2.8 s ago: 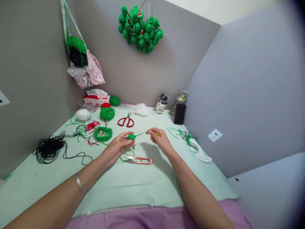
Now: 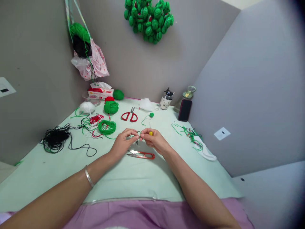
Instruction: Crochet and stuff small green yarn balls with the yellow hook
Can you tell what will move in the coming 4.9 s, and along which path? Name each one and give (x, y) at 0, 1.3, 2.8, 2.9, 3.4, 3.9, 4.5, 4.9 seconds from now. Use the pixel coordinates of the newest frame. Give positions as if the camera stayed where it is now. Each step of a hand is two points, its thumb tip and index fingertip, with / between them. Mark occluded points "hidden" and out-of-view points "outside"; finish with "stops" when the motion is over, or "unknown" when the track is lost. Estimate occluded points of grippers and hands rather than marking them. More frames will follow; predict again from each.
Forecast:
yellow crochet hook: (151, 134) (156, 130) (150, 136) (149, 135) (153, 134) (158, 128) (154, 138) (157, 127)
right hand: (140, 134)/(143, 135) (144, 128)/(145, 130) (137, 138)/(141, 140) (137, 138)/(141, 140) (147, 127)/(144, 135) (148, 128)/(151, 128) (144, 135)/(139, 134) (152, 124)/(146, 129)

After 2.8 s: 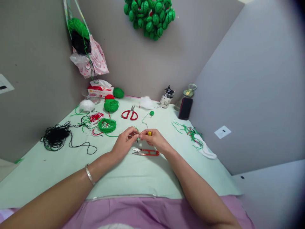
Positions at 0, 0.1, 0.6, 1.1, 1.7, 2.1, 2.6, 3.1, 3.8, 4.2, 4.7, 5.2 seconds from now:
yellow crochet hook: (150, 134) (149, 133) (153, 132) (158, 126) (154, 136) (157, 125) (160, 126) (171, 140) (178, 143) (175, 145) (176, 147) (177, 150)
green yarn crochet work: (138, 135) (138, 135) (139, 135) (136, 130) (138, 130) (140, 132) (144, 135) (150, 145) (155, 148) (152, 151) (149, 146) (148, 148)
left hand: (141, 135)/(139, 136) (141, 135)/(138, 136) (140, 133)/(138, 135) (138, 128)/(136, 132) (140, 129)/(139, 133) (140, 130)/(139, 133) (143, 132)/(144, 137) (150, 144)/(149, 150) (139, 140)/(134, 153) (129, 126)/(137, 146) (150, 146)/(154, 143) (152, 150)/(152, 142)
right hand: (137, 136)/(141, 138) (137, 136)/(141, 138) (147, 125)/(144, 133) (148, 126)/(151, 126) (144, 133)/(139, 131) (152, 122)/(146, 127) (150, 130)/(147, 128) (160, 139)/(155, 140) (170, 141)/(165, 143) (167, 144)/(161, 146) (166, 145)/(162, 146) (164, 147)/(160, 147)

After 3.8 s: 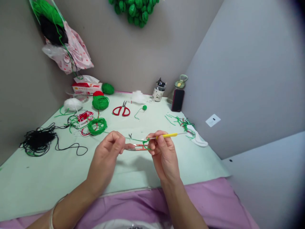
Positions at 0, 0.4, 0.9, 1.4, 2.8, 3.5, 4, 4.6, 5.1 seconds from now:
yellow crochet hook: (168, 135) (165, 138) (166, 140) (167, 143) (165, 149) (166, 148) (164, 153) (167, 150) (178, 151)
green yarn crochet work: (144, 142) (141, 146) (139, 141) (138, 144) (142, 150) (140, 151) (143, 150) (144, 151) (154, 148)
loose coil of green yarn: (97, 126) (97, 126) (97, 126) (97, 126) (97, 126) (97, 126) (97, 126) (97, 126) (109, 138)
left hand: (127, 137)/(123, 150) (114, 122)/(123, 143) (140, 142)/(144, 137) (142, 145)/(142, 137) (145, 148)/(141, 132) (144, 149)/(145, 137) (144, 148)/(145, 137) (147, 149)/(148, 136) (155, 147)/(157, 133)
right hand: (159, 134)/(155, 136) (156, 137)/(152, 140) (156, 139)/(152, 140) (155, 140)/(150, 141) (149, 147)/(145, 146) (154, 147)/(149, 147) (150, 148)/(145, 146) (156, 147)/(151, 147) (165, 146)/(160, 145)

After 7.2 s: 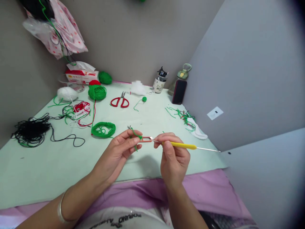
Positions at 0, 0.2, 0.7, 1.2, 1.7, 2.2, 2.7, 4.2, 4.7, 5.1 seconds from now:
yellow crochet hook: (182, 146) (179, 145) (178, 144) (177, 149) (177, 147) (175, 156) (175, 152) (173, 137) (179, 150) (169, 150)
green yarn crochet work: (140, 138) (141, 139) (141, 140) (143, 141) (143, 141) (144, 141) (144, 142) (144, 143) (143, 140) (146, 144)
left hand: (143, 137)/(142, 134) (143, 138)/(142, 137) (144, 139)/(142, 139) (146, 140)/(145, 138) (145, 140)/(143, 139) (146, 140)/(144, 137) (146, 141)/(144, 134) (144, 140)/(146, 130) stops
right hand: (164, 140)/(157, 140) (162, 140)/(156, 140) (161, 140)/(155, 140) (160, 143)/(153, 142) (161, 142)/(154, 142) (155, 147)/(149, 145) (156, 145)/(150, 145) (161, 138)/(153, 140) (156, 145)/(149, 142) (150, 146)/(143, 142)

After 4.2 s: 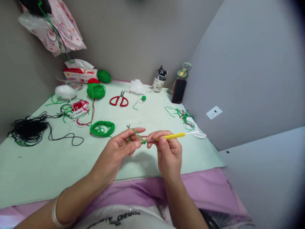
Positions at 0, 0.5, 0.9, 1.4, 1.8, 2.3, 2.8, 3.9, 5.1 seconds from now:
yellow crochet hook: (173, 136) (179, 149) (168, 149) (169, 145) (174, 154) (170, 146) (175, 140) (171, 141) (162, 161)
right hand: (160, 137)/(152, 139) (156, 144)/(148, 141) (149, 144)/(142, 140) (156, 139)/(149, 140) (153, 146)/(145, 143) (153, 141)/(147, 140) (160, 138)/(154, 138) (156, 138)/(148, 138) (150, 146)/(143, 141)

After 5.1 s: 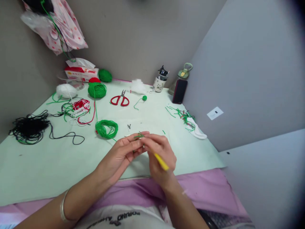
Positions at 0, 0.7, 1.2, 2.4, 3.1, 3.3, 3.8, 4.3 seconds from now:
yellow crochet hook: (161, 162) (177, 141) (186, 146) (178, 143) (173, 165) (177, 157) (154, 173) (173, 147)
green yarn crochet work: (140, 137) (144, 142) (154, 142) (149, 139) (147, 141) (145, 142) (144, 139) (146, 141)
left hand: (146, 138)/(148, 132) (147, 141)/(151, 131) (153, 142)/(157, 122) (142, 133)/(144, 125) (150, 140)/(150, 128) (147, 138)/(147, 127) (144, 138)/(143, 124) (147, 140)/(148, 131)
right hand: (149, 146)/(142, 141) (165, 138)/(158, 139) (165, 141)/(158, 140) (162, 138)/(156, 138) (154, 148)/(149, 144) (157, 145)/(150, 143) (147, 150)/(138, 144) (154, 141)/(148, 138)

